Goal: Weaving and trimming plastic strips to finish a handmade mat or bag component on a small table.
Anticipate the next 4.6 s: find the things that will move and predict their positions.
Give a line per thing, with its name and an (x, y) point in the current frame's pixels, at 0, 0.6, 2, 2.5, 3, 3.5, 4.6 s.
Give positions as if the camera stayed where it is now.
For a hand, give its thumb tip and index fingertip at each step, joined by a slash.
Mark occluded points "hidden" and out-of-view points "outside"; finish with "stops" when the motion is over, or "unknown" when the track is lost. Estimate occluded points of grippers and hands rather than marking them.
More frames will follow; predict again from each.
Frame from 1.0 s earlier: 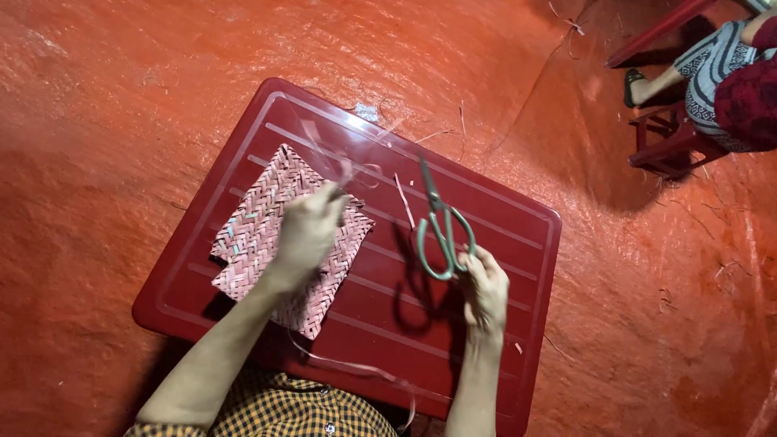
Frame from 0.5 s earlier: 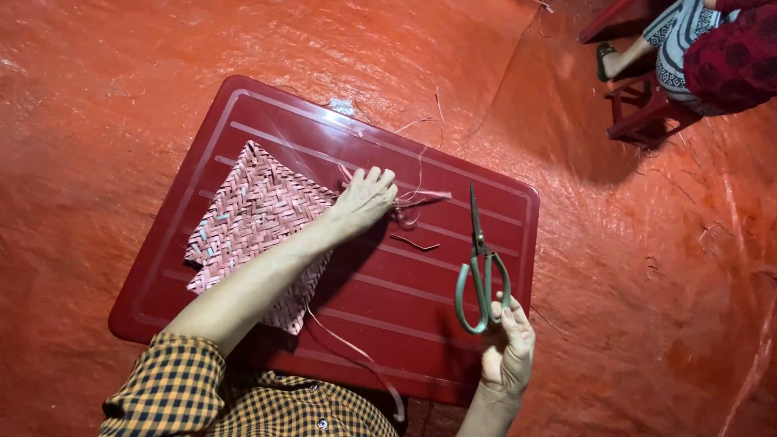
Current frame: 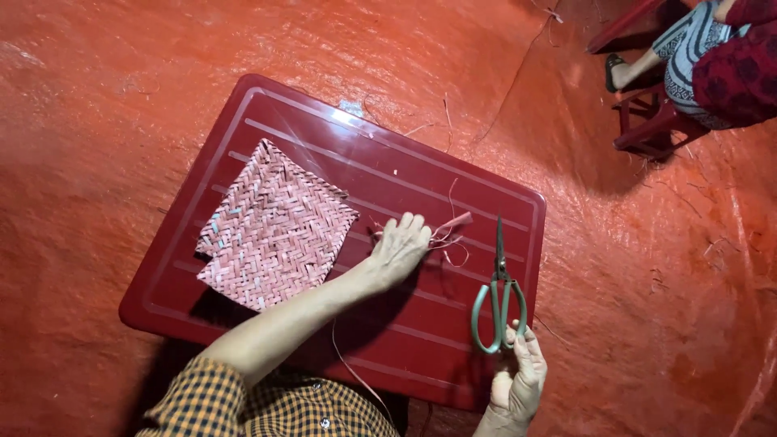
green-handled scissors: (500, 282) (471, 252) stops
bunch of pink plastic strips: (427, 238) (351, 247) (344, 238) (354, 237) (355, 239) (341, 249) (389, 269)
left hand: (418, 241)/(420, 241) (357, 245)/(360, 263) (349, 235)/(361, 247) (355, 237)/(366, 235) (359, 240)/(366, 223) (334, 233)/(350, 237) (401, 298)/(396, 278)
right hand: (517, 339)/(517, 323) (499, 290)/(499, 286) (360, 357)/(361, 345) (396, 346)/(380, 351) (373, 357)/(361, 337) (387, 347)/(371, 339) (437, 349)/(439, 356)

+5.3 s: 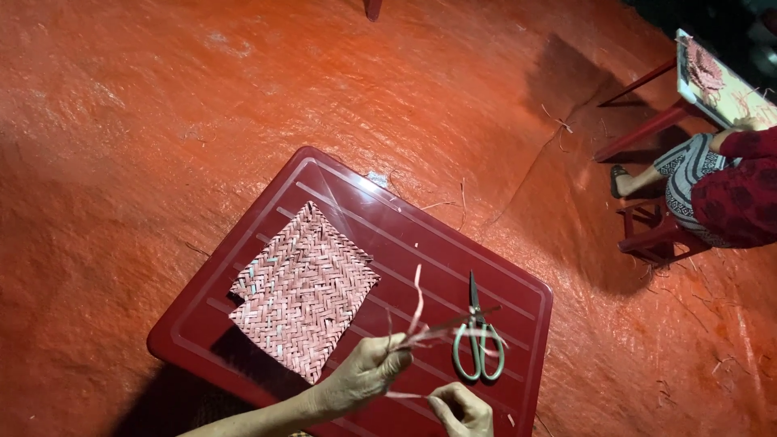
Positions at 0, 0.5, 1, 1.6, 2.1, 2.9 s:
bunch of pink plastic strips: (413, 340) (419, 376) (410, 374) (404, 317) (408, 353) (394, 370)
left hand: (408, 355)/(422, 349) (422, 426)/(395, 388) (382, 376)/(379, 380) (390, 315)/(391, 316) (370, 355)/(403, 334) (363, 367)/(371, 370)
right hand: (432, 398)/(432, 403) (464, 409)/(462, 411) (445, 417)/(447, 414) (408, 381)/(408, 385) (395, 395)/(394, 397) (390, 411)/(393, 415)

